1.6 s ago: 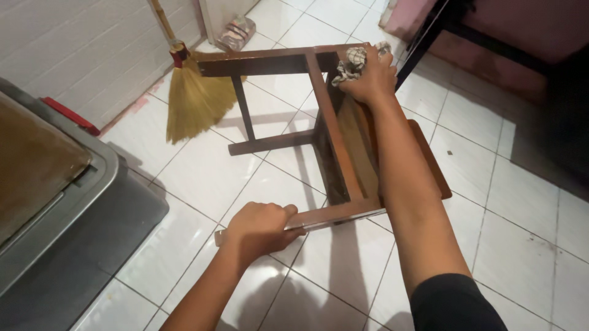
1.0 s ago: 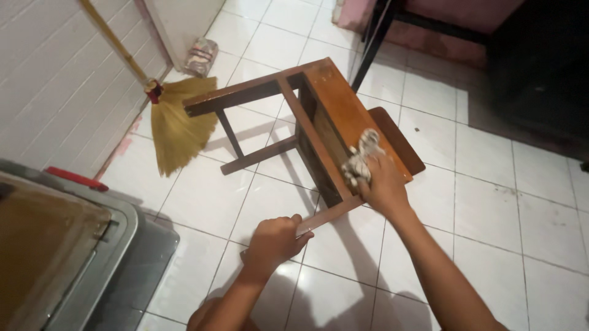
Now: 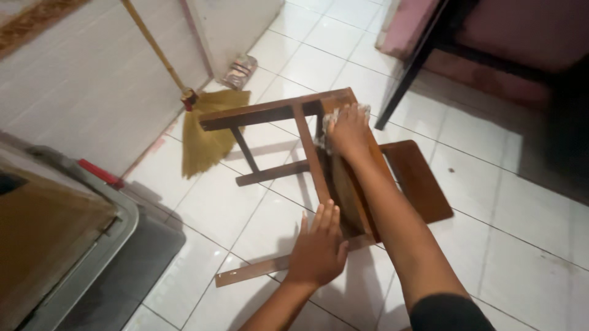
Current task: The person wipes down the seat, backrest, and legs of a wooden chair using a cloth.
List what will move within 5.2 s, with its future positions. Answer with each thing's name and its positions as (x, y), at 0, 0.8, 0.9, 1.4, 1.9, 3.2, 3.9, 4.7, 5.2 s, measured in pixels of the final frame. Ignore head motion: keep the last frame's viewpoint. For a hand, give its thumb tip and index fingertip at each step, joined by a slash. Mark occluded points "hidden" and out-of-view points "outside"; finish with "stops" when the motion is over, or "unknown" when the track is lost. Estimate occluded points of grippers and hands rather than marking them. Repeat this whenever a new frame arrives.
patterned white cloth: (341, 124) (355, 152) (364, 172) (327, 222) (231, 290) (323, 185) (302, 102) (218, 115) (305, 110)
left hand: (345, 241)/(332, 206) (344, 235)/(332, 200) (344, 231)/(332, 197) (220, 246)/(232, 215) (212, 286)/(225, 232) (310, 257)/(280, 217) (311, 263)/(275, 216) (307, 261)/(278, 215) (310, 265)/(273, 219)
right hand: (330, 120)/(347, 104) (352, 153)/(358, 135) (365, 174)/(371, 154) (316, 235)/(320, 217) (224, 284)/(222, 276) (315, 168)/(325, 146) (305, 99)/(305, 96) (213, 118)/(204, 106) (310, 106)/(307, 100)

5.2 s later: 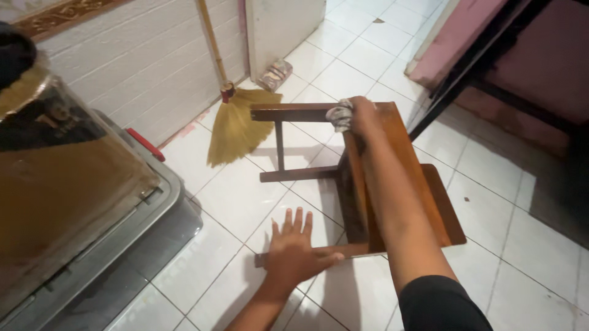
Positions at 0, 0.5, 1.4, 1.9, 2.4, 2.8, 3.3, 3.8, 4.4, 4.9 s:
brown wooden chair: (359, 179) (359, 179) (361, 184) (361, 191) (338, 240) (335, 224) (334, 216) (338, 184) (339, 167) (332, 178)
patterned white cloth: (342, 115) (382, 162) (391, 226) (391, 232) (359, 227) (346, 239) (316, 293) (325, 251) (328, 221) (327, 234)
left hand: (339, 260)/(306, 212) (341, 258)/(306, 214) (315, 244)/(325, 231) (302, 260)/(313, 248) (270, 239)/(280, 214) (269, 176)/(277, 151) (288, 158)/(281, 123) (297, 265)/(290, 237) (298, 228)/(294, 211) (304, 249)/(293, 233)
right hand: (347, 112)/(345, 105) (397, 157)/(393, 150) (373, 234)/(375, 223) (367, 252)/(375, 234) (349, 240)/(344, 207) (343, 257)/(338, 243) (314, 296)/(318, 275) (321, 245)/(328, 242) (325, 211)/(332, 208) (323, 227)/(329, 222)

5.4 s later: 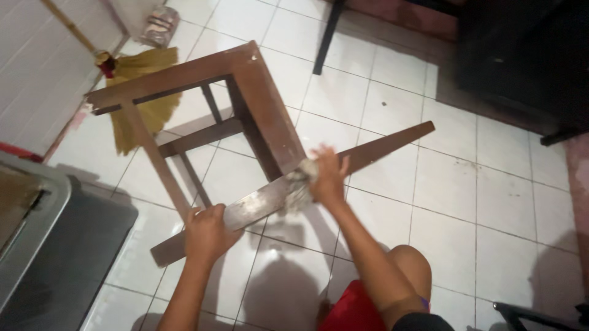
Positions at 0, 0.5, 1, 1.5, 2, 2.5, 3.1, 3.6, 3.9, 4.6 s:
patterned white cloth: (302, 184) (400, 140) (329, 170) (425, 120) (341, 167) (193, 214) (291, 178) (167, 225) (270, 191) (273, 126)
left hand: (243, 229)/(224, 217) (278, 226)/(254, 184) (297, 213)/(272, 171) (299, 214)/(272, 171) (300, 216)/(267, 171) (172, 234)/(159, 202) (124, 278)/(118, 228) (150, 271)/(132, 224) (221, 236)/(191, 203) (261, 208)/(237, 181)
right hand: (311, 176)/(309, 154) (402, 118)/(414, 118) (307, 182)/(311, 158) (421, 124)/(425, 113) (327, 179)/(337, 160) (169, 246)/(166, 227) (277, 191)/(280, 172) (154, 265)/(139, 260) (262, 216)/(253, 197) (266, 127)/(263, 98)

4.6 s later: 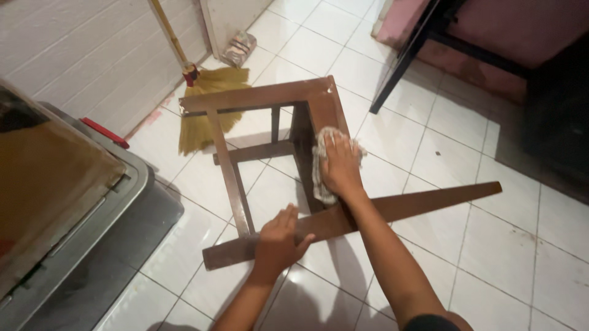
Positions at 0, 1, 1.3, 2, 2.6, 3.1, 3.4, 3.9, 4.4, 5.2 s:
patterned white cloth: (331, 161) (214, 100) (211, 99) (322, 90) (219, 133) (250, 226) (277, 226) (389, 205) (392, 197) (387, 193)
left hand: (311, 237)/(293, 207) (313, 239)/(306, 214) (311, 235)/(306, 214) (313, 243)/(300, 209) (260, 265)/(225, 217) (259, 265)/(213, 222) (273, 263)/(238, 213) (260, 253)/(263, 223) (259, 239)/(271, 219) (262, 253)/(269, 235)
right hand: (325, 161)/(328, 134) (192, 116)/(183, 98) (197, 113)/(185, 99) (315, 85)/(318, 74) (226, 144)/(212, 131) (255, 249)/(243, 233) (285, 244)/(273, 237) (378, 229)/(384, 204) (389, 211)/(381, 192) (414, 201)/(395, 193)

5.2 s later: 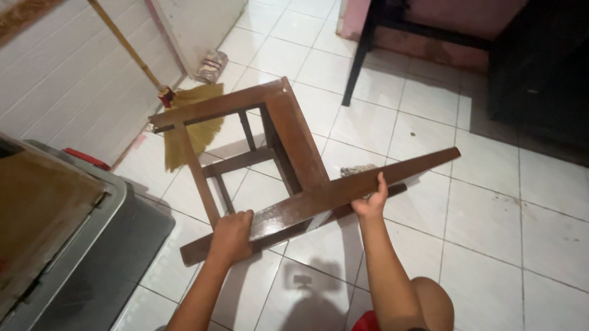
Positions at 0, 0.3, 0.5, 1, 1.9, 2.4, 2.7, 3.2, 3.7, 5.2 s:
brown wooden chair: (285, 165) (285, 167) (282, 164) (276, 161) (290, 161) (294, 171) (278, 178) (289, 174) (308, 154) (317, 146)
patterned white cloth: (357, 172) (361, 171) (358, 172) (365, 156) (342, 165) (344, 183) (337, 195) (342, 192) (377, 163) (335, 183)
left hand: (244, 238)/(248, 221) (246, 233)/(250, 218) (246, 239)/(249, 225) (252, 256)/(250, 238) (322, 264)/(307, 249) (334, 276)/(309, 253) (303, 295)/(316, 273) (202, 185)/(170, 160) (238, 211)/(198, 200) (242, 144)/(198, 120)
right hand: (382, 174)/(365, 171) (377, 174)/(368, 172) (376, 175)/(367, 174) (387, 161)/(378, 154) (361, 175)/(361, 150) (359, 195)/(364, 184) (351, 211)/(355, 199) (357, 206)/(359, 197) (407, 176)/(397, 159) (326, 197)/(330, 177)

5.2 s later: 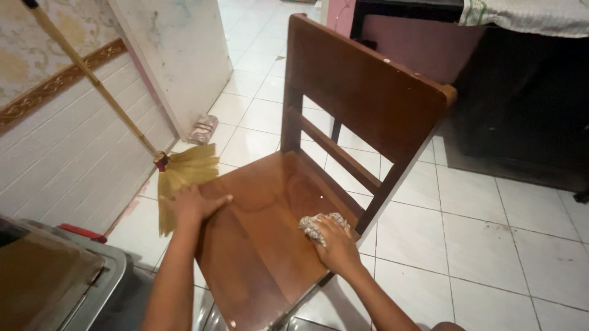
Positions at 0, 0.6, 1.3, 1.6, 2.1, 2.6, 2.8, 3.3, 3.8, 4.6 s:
brown wooden chair: (299, 193) (287, 209) (293, 216) (283, 208) stops
patterned white cloth: (320, 226) (317, 218) (317, 207) (333, 167) (263, 83) (234, 88) (332, 66) (332, 102) (245, 115) (263, 129)
left hand: (231, 199)/(191, 182) (213, 279)/(174, 283) (263, 291)/(242, 263) (247, 163)/(210, 130) (178, 92)/(178, 72) (173, 86)/(171, 71) (172, 85)/(180, 86) (159, 80)/(181, 74) (123, 76)/(190, 77) (131, 83)/(190, 80)
right hand: (313, 241)/(315, 222) (322, 231)/(313, 217) (321, 216)/(313, 203) (329, 171)/(337, 154) (223, 87)/(237, 65) (227, 104)/(207, 83) (313, 85)/(317, 55) (298, 104)/(330, 79) (224, 134)/(220, 107) (242, 135)/(250, 110)

